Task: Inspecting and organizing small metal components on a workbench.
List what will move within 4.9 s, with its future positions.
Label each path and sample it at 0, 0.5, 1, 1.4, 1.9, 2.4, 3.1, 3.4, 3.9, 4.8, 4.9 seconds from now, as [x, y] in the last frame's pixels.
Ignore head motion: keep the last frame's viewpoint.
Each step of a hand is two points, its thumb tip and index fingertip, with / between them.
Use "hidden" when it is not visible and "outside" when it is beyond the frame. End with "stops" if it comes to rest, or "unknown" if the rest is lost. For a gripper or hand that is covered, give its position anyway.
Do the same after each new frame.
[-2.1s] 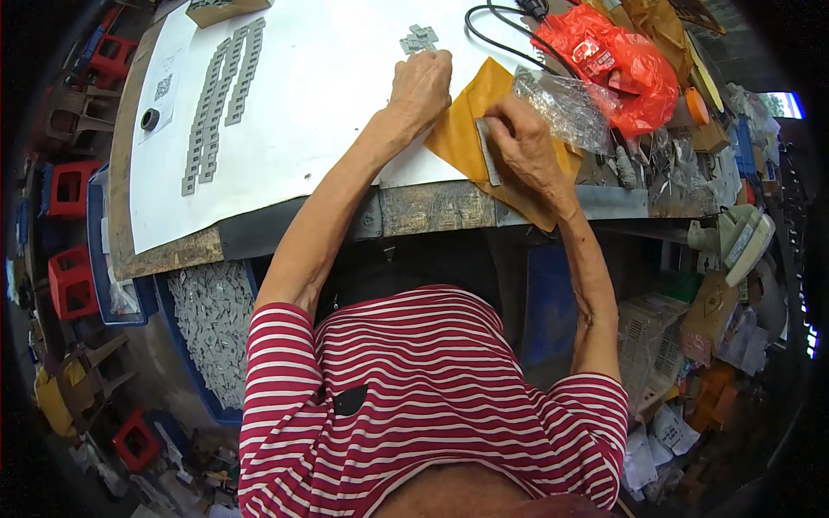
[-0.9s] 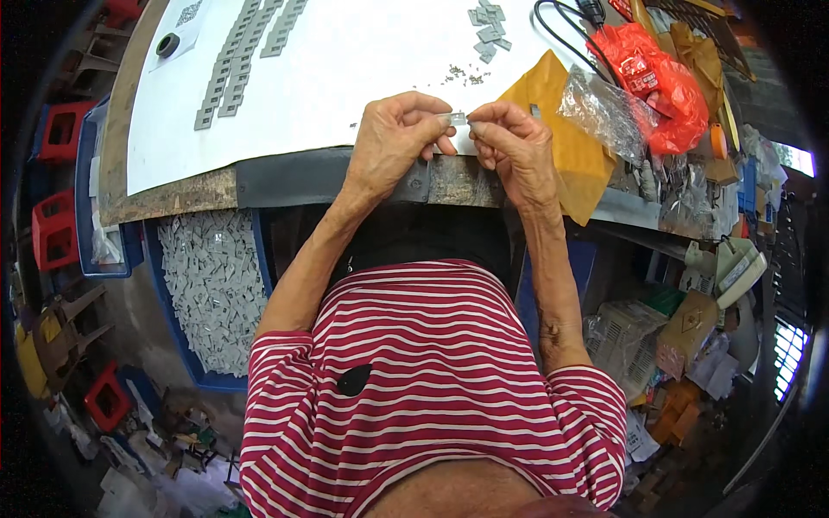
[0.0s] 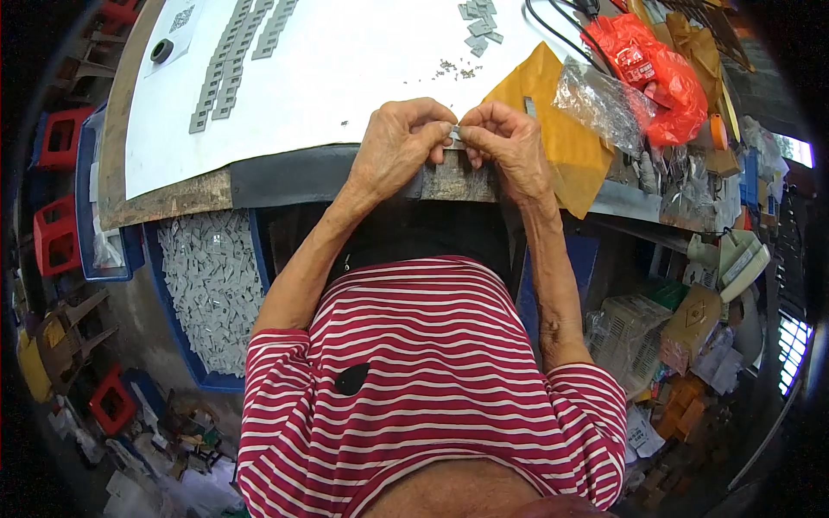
small grey rectangular plate: [455, 132] [450, 127] [449, 124] [450, 126] [445, 116] [446, 115] [383, 85] [313, 77] [277, 80] [267, 69] [267, 68]
left hand: [444, 128]/[454, 128] [443, 121]/[453, 121] [439, 119]/[447, 116] [442, 121]/[451, 119] [437, 124]/[442, 111] [439, 122]/[441, 105] [378, 93]/[376, 78] [314, 81]/[309, 69] [277, 84]/[274, 73] [265, 70]/[270, 58] [272, 70]/[278, 59]
right hand: [465, 130]/[463, 126] [459, 125]/[464, 126] [460, 120]/[461, 121] [458, 123]/[460, 122] [462, 111]/[457, 110] [459, 111]/[456, 110] [472, 108]/[462, 108] [498, 134]/[488, 133] [539, 157]/[529, 152] [559, 100]/[554, 99] [555, 98]/[551, 96]

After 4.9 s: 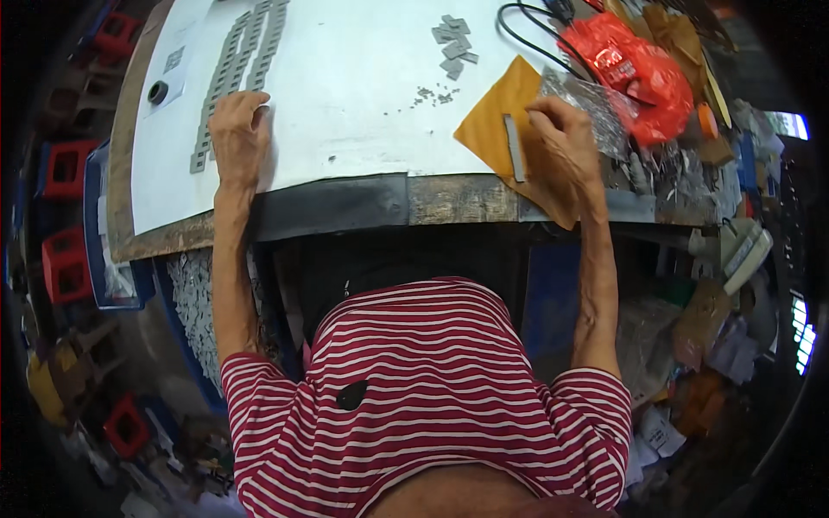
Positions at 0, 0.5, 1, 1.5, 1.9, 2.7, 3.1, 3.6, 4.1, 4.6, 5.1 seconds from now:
small grey rectangular plate: hidden hidden hidden hidden hidden [416, 105] [422, 108] [424, 112] [425, 116] stops
left hand: [262, 111]/[267, 100] [396, 81]/[404, 75] [445, 70]/[441, 59] [455, 70]/[451, 63] [454, 71]/[453, 66] [416, 113]/[411, 106] [422, 118]/[416, 110] [422, 121]/[419, 113] [421, 125]/[421, 118] [424, 125]/[422, 118] [430, 127]/[427, 118]
right hand: [535, 112]/[531, 111] [517, 117]/[518, 113] [516, 117]/[517, 112] [516, 116]/[517, 111] [514, 116]/[515, 109] [519, 115]/[520, 112] [524, 112]/[526, 107] [522, 112]/[522, 107] [521, 114]/[518, 106] [520, 117]/[518, 113] [507, 131]/[500, 120]

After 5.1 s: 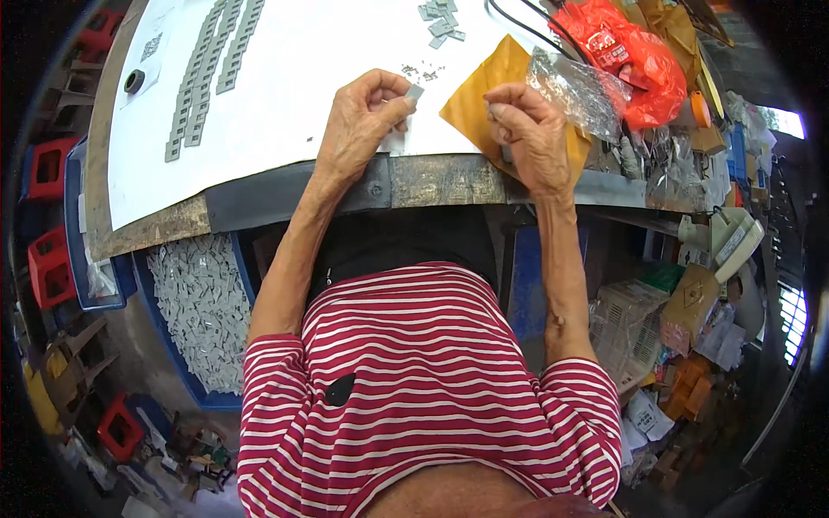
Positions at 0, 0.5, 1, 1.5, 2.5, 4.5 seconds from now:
small grey rectangular plate: [413, 93] [405, 96] [397, 93] [398, 115] [408, 106] [396, 114]
left hand: [413, 103]/[411, 95] [399, 105]/[403, 91] [393, 104]/[397, 84] [391, 102]/[388, 97] [398, 103]/[400, 101] [396, 121]/[393, 109]
right hand: [495, 107]/[487, 97] [431, 90]/[424, 89] [432, 91]/[427, 93] [429, 100]/[423, 100] [425, 103]/[420, 105] [408, 110]/[406, 108]

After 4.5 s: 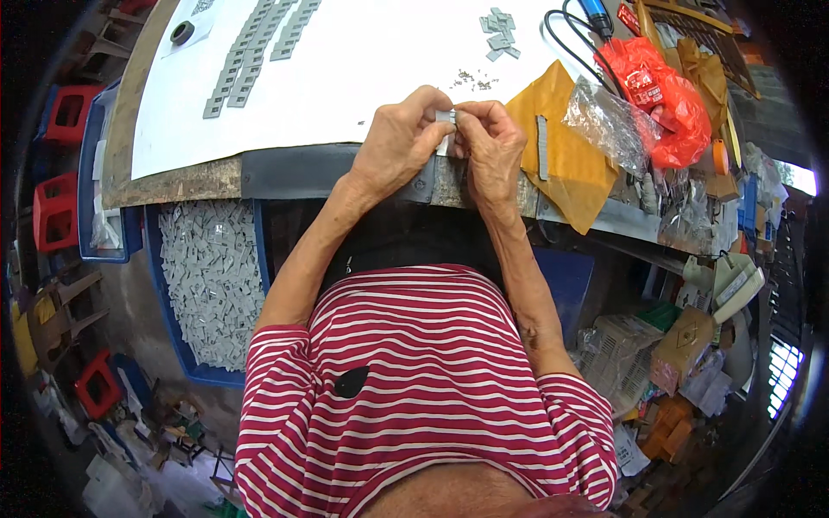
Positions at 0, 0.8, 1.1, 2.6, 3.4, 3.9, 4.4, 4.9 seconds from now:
small grey rectangular plate: [446, 117] [303, 77] [290, 81] [278, 63] stops
left hand: [447, 124]/[445, 111] [303, 83]/[297, 71] [286, 87]/[282, 76] [267, 73]/[276, 60] [486, 43]/[490, 36] [490, 48]/[495, 42] [486, 44]/[487, 37] [458, 104]/[456, 98]
right hand: [459, 115]/[457, 113] [469, 121]/[456, 111] [478, 137]/[466, 128] [562, 128]/[561, 124] [552, 117]/[555, 115] [574, 129]/[572, 131] [560, 142]/[560, 134] [507, 125]/[502, 113]

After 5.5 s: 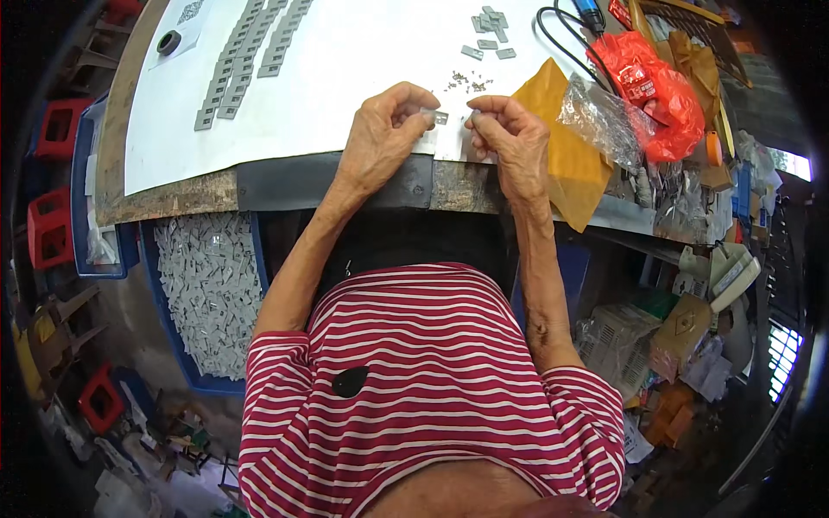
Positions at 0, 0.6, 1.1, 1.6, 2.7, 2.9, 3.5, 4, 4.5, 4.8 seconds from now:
small grey rectangular plate: [438, 118] [456, 124] [453, 125] [455, 130] [452, 126] [451, 127] [455, 130] [457, 135] stops
left hand: [431, 120]/[433, 110] [445, 119]/[449, 117] [442, 119]/[447, 126] [445, 124]/[447, 131] [443, 123]/[443, 126] [440, 122]/[442, 131] [442, 123]/[443, 132] [447, 129]/[448, 136] [447, 130]/[448, 143] [445, 129]/[445, 144]
right hand: [479, 117]/[472, 106] [478, 121]/[472, 122] [477, 125]/[471, 120] [475, 132]/[470, 123] [484, 119]/[476, 117] [479, 119]/[470, 121] [471, 128]/[470, 124] [468, 139]/[469, 128] [466, 143]/[466, 135] [462, 140]/[457, 134]

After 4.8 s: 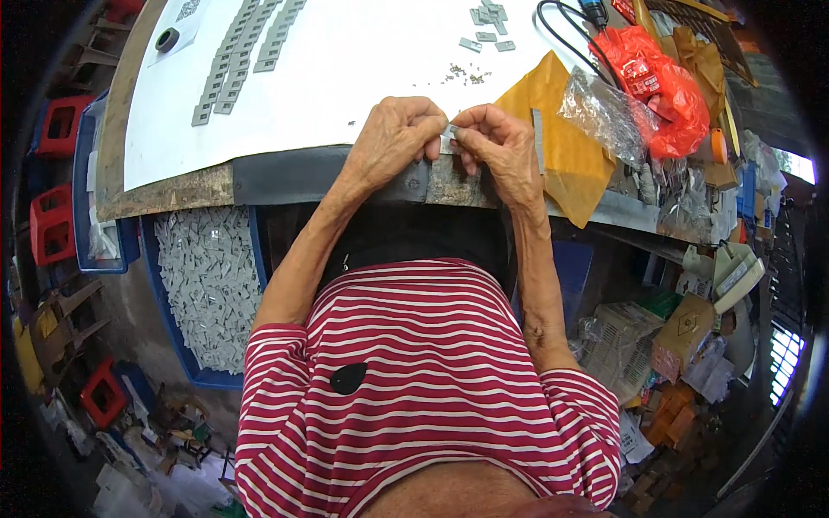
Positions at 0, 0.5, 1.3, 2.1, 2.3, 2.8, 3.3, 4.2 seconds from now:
small grey rectangular plate: [449, 131] [450, 130] [430, 115] [286, 90] [280, 90] [281, 90] [277, 91] [371, 98]
left hand: [442, 121]/[443, 137] [442, 120]/[442, 135] [427, 123]/[427, 104] [283, 92]/[278, 87] [273, 91]/[272, 88] [277, 92]/[275, 84] [279, 94]/[276, 84] [361, 106]/[363, 90]
right hand: [460, 132]/[455, 126] [459, 127]/[456, 129] [462, 112]/[447, 108] [471, 128]/[459, 124] [475, 132]/[464, 127] [478, 137]/[467, 132] [477, 136]/[466, 131] [416, 101]/[406, 98]

